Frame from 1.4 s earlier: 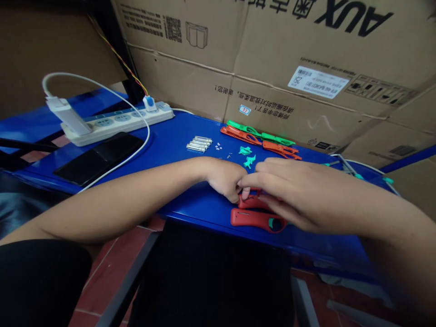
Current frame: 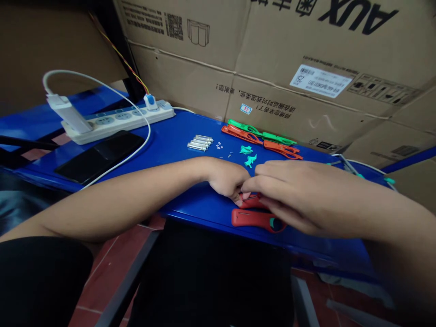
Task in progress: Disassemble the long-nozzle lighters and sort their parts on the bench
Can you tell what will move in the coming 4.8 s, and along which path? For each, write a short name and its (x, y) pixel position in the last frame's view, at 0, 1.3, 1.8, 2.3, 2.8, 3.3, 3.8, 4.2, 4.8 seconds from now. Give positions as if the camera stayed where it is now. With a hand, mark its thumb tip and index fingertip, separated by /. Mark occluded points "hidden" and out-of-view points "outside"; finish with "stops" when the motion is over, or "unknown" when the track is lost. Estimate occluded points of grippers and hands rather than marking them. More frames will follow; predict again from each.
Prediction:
red long-nozzle lighter: (255, 203) (258, 203) (260, 204) (261, 202) (276, 198) stops
left hand: (240, 207)/(244, 203) (241, 207)/(242, 202) (242, 206)/(244, 201) (243, 204)/(244, 202) (245, 189)/(246, 194) (246, 183)/(245, 183) (246, 189)/(240, 185) (252, 186)/(239, 183) (227, 152)/(228, 154)

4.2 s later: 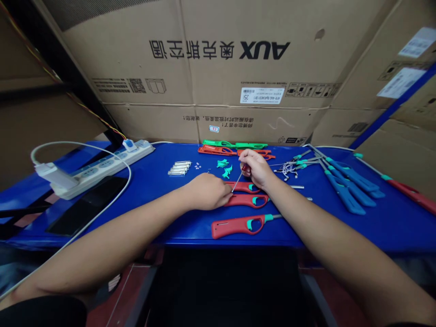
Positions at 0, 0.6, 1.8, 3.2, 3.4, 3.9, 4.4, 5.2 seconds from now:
small screwdriver: (242, 173) (240, 174) (241, 175) (252, 156) (256, 166) (231, 202) (228, 204) hidden
red long-nozzle lighter: (245, 224) (245, 224) (245, 224) (245, 224) (245, 224) (244, 227) (243, 228) (231, 224)
left hand: (230, 196)/(220, 196) (205, 171)/(207, 172) (208, 173)/(209, 169) (211, 174)/(209, 171) (214, 193)/(213, 188) (228, 242)/(223, 226) (228, 242)/(221, 226) (231, 233)/(231, 217)
right hand: (240, 160)/(243, 159) (237, 161)/(240, 161) (239, 160)/(242, 160) (254, 142)/(257, 142) (240, 173)/(243, 172) (223, 213)/(227, 213) (218, 215)/(221, 215) (223, 218)/(216, 212)

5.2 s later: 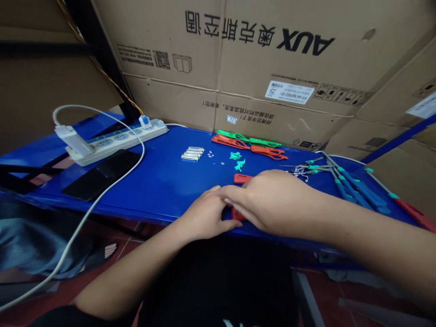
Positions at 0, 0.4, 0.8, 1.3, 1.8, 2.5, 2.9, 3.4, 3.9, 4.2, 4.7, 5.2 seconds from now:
small screwdriver: hidden hidden hidden hidden hidden hidden hidden hidden hidden hidden (269, 149) (250, 160)
red long-nozzle lighter: (240, 214) (252, 214) (253, 215) (256, 215) (254, 215) (251, 210) (246, 215) (251, 215) (255, 214) (261, 214) (263, 208) (263, 210)
left hand: (239, 222)/(241, 208) (239, 223)/(241, 209) (241, 225)/(242, 209) (241, 225)/(241, 209) (240, 224)/(238, 208) (238, 220)/(241, 205) (239, 221)/(240, 211) (239, 224)/(237, 212) (239, 225)/(238, 210) (238, 215)/(237, 214) (232, 202)/(235, 206) (236, 207)/(231, 206)
right hand: (239, 206)/(232, 200) (238, 201)/(239, 200) (240, 204)/(228, 200) (242, 205)/(242, 199) (250, 211)/(235, 207) (242, 212)/(241, 207) (242, 206)/(245, 205) (245, 207)/(239, 204) (253, 205)/(246, 204) (268, 199)/(253, 195) (277, 149)/(273, 145) (255, 160)/(252, 155)

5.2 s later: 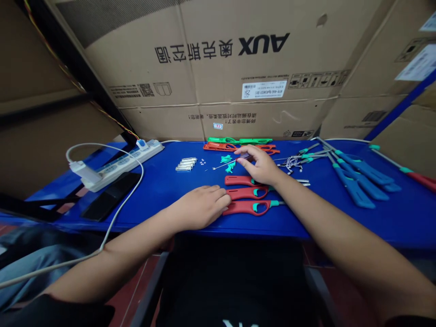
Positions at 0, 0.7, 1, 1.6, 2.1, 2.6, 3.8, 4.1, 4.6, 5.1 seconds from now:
small screwdriver: (234, 161) (234, 162) (239, 158) (247, 149) (246, 151) (246, 151) (246, 151) (246, 150) (249, 146) (250, 147)
left hand: (226, 208)/(222, 208) (225, 207)/(223, 205) (217, 180)/(211, 185) (209, 164)/(210, 165) (204, 171)/(205, 173) (203, 171)/(206, 172) (209, 170)/(211, 171) (210, 169)/(212, 171) stops
right hand: (239, 160)/(235, 156) (238, 162)/(235, 155) (240, 157)/(238, 151) (250, 148)/(249, 141) (248, 150)/(248, 143) (248, 151)/(247, 143) (249, 151)/(246, 142) (249, 150)/(246, 142) (254, 147)/(252, 137) (253, 146)/(251, 137)

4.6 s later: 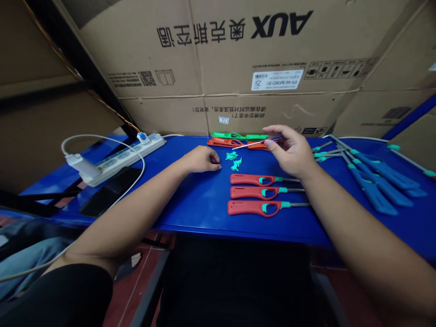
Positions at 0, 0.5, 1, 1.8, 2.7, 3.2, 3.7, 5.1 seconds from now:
small screwdriver: (260, 143) (260, 143) (277, 151) outside (427, 161) (423, 172) hidden outside
red long-nozzle lighter: (262, 208) (262, 208) (262, 208) (265, 210) (303, 216) (316, 208) hidden (327, 215)
red long-nozzle lighter: (261, 193) (261, 193) (261, 193) (263, 196) (297, 201) (311, 194) (294, 191) (316, 190)
red long-nozzle lighter: (258, 180) (258, 180) (258, 180) (261, 182) (289, 186) (300, 180) (289, 177) (297, 174)
blue long-nozzle lighter: (371, 191) (371, 191) (371, 191) (371, 191) (371, 191) (371, 191) (371, 191) (351, 217)
blue long-nozzle lighter: (384, 186) (384, 186) (384, 186) (384, 186) (384, 186) (384, 186) (395, 187) outside
left hand: (220, 168)/(219, 165) (218, 167)/(218, 166) (213, 167)/(214, 166) (267, 215)/(261, 182) (305, 220)/(289, 186) (321, 211)/(299, 180) (357, 223)/(345, 185) (345, 251)/(354, 228)
right hand: (265, 143)/(263, 132) (264, 143)/(261, 132) (284, 149)/(280, 147) (404, 151)/(405, 146) unknown

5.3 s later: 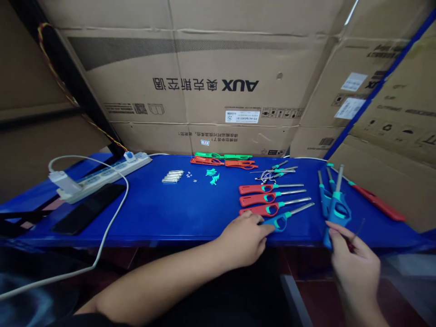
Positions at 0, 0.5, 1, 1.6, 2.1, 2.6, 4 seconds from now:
small screwdriver: (358, 236) (297, 248) (231, 260) (194, 238) hidden hidden hidden
red long-nozzle lighter: (264, 210) (264, 210) (264, 210) (264, 210) (243, 197) (262, 201) (270, 190)
blue long-nozzle lighter: (275, 223) (246, 216) (189, 211) (178, 205) (187, 200) (178, 203) (219, 196)
blue long-nozzle lighter: (337, 211) (301, 232) (256, 235) (220, 226) (205, 216) (187, 219) (228, 219)
left hand: (266, 239)/(275, 230) (232, 224)/(246, 221) (170, 220)/(185, 215) (171, 210)/(175, 200) (193, 215)/(198, 199) (176, 222)/(182, 202) (219, 223)/(223, 203)
right hand: (330, 228)/(330, 221) (284, 259)/(291, 238) (242, 251)/(234, 237) (197, 241)/(202, 227) (246, 203)/(246, 205) (285, 202)/(283, 202) (300, 170)/(296, 165)

